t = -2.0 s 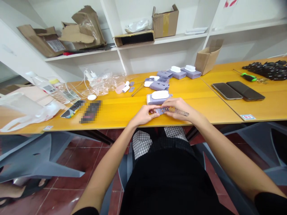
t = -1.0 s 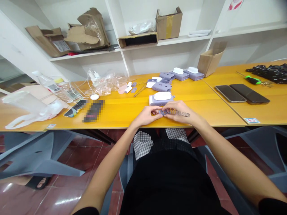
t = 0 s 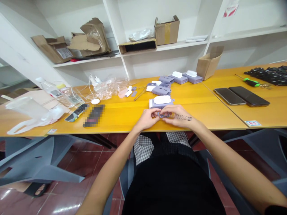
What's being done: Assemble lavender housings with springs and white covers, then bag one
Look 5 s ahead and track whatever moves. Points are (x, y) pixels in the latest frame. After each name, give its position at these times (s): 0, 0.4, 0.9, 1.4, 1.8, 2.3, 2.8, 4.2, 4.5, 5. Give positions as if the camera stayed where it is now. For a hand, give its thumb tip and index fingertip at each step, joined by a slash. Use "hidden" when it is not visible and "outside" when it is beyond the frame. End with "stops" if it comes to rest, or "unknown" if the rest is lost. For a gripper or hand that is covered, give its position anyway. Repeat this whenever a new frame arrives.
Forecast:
long metal coil spring: (178, 116) (173, 117) (174, 117) (173, 117) (178, 114) (169, 112) (164, 108) (185, 106) (177, 107) (177, 101)
right hand: (164, 119)/(159, 117) (165, 117)/(159, 115) (164, 116)/(157, 114) (164, 116)/(158, 116) (163, 115)/(162, 114) (160, 116)/(159, 112) (166, 110)/(164, 109) (166, 108)/(166, 101) (162, 114)/(162, 110) (165, 108)/(169, 114)

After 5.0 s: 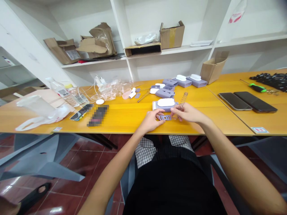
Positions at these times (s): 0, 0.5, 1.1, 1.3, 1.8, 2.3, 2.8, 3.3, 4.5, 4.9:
long metal coil spring: (182, 104) (179, 114) (175, 115) stops
right hand: (169, 111)/(173, 117) (165, 122)/(165, 117) (166, 119)/(164, 117) (166, 119)/(163, 117) (168, 118)/(164, 117) (165, 118)/(163, 116) (163, 117)/(162, 114) (164, 119)/(162, 114) (163, 117)/(162, 114) (165, 116)/(162, 113)

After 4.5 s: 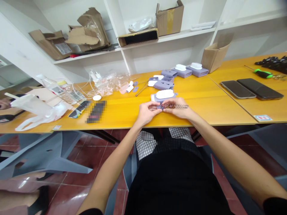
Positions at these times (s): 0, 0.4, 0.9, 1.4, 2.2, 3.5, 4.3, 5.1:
small flat lavender plate: (160, 107) (160, 107) (160, 107) (161, 107) (163, 110) (166, 109) stops
long metal coil spring: (176, 106) (175, 107) (174, 107) (176, 106) (168, 101) stops
left hand: (162, 110)/(160, 105) (162, 110)/(160, 105) (161, 110)/(160, 106) (161, 110)/(160, 106) (163, 112)/(163, 108) (158, 113)/(153, 104) unknown
right hand: (162, 110)/(161, 107) (163, 109)/(161, 106) (163, 110)/(161, 107) (165, 110)/(162, 107) (166, 110)/(166, 110) (175, 114)/(176, 101) unknown

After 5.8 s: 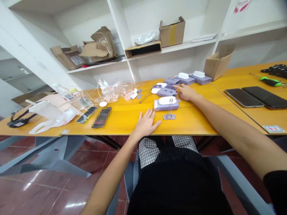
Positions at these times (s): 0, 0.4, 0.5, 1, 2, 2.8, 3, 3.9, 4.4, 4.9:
lavender end cap: (174, 88) (181, 90) (184, 91) (180, 96) (178, 97) (178, 97) (179, 96) (175, 103) (170, 106) (184, 99)
left hand: (161, 121)/(156, 111) (164, 119)/(162, 113) (169, 122)/(166, 111) (175, 119)/(173, 116) (171, 116)/(168, 119) (169, 112)/(165, 115) (168, 112)/(165, 112) (167, 119)/(169, 115) stops
right hand: (179, 94)/(174, 86) (181, 95)/(184, 93) (185, 95)/(186, 91) (185, 100)/(182, 91) (184, 100)/(178, 92) (182, 101)/(174, 99) (182, 101)/(177, 97) (173, 108)/(169, 103) (169, 111)/(169, 106) (179, 104)/(185, 98)

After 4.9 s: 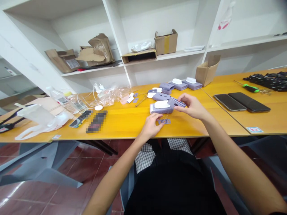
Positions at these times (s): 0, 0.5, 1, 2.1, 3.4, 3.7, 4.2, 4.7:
small flat lavender plate: (164, 122) (175, 122) (173, 106) (175, 106) (171, 98) (170, 98) (171, 100) (173, 105)
long metal coil spring: (168, 113) (178, 111) (181, 102) (184, 102) (179, 97) (179, 98) (177, 101) (176, 104)
lavender housing with white cover: (161, 107) (161, 107) (161, 107) (159, 104) (158, 102) (158, 102) (159, 103) (161, 107)
lavender end cap: (176, 104) (186, 100) (194, 99) (197, 98) (194, 98) (194, 98) (187, 102) (183, 104)
left hand: (163, 123)/(164, 117) (154, 105)/(154, 100) (151, 101)/(138, 88) (157, 113)/(153, 99) (156, 112)/(151, 99) (156, 111)/(151, 98) (157, 112)/(152, 99) (158, 115)/(155, 100)
right hand: (173, 108)/(178, 103) (185, 101)/(185, 95) (192, 97)/(194, 92) (196, 95)/(199, 92) (194, 94)/(194, 93) (195, 94)/(195, 92) (186, 99)/(188, 95) (181, 102)/(184, 97)

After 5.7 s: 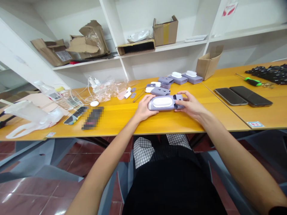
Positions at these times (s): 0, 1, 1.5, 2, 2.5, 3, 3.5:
left hand: (158, 112)/(157, 97) (158, 111)/(155, 96) (160, 114)/(157, 98) (160, 115)/(158, 99) (160, 116)/(158, 99) (158, 114)/(155, 100) (149, 116)/(148, 108)
right hand: (174, 101)/(178, 95) (172, 101)/(176, 94) (173, 114)/(173, 96) (171, 114)/(172, 98) (171, 115)/(171, 99) (172, 113)/(172, 99) (172, 112)/(174, 96)

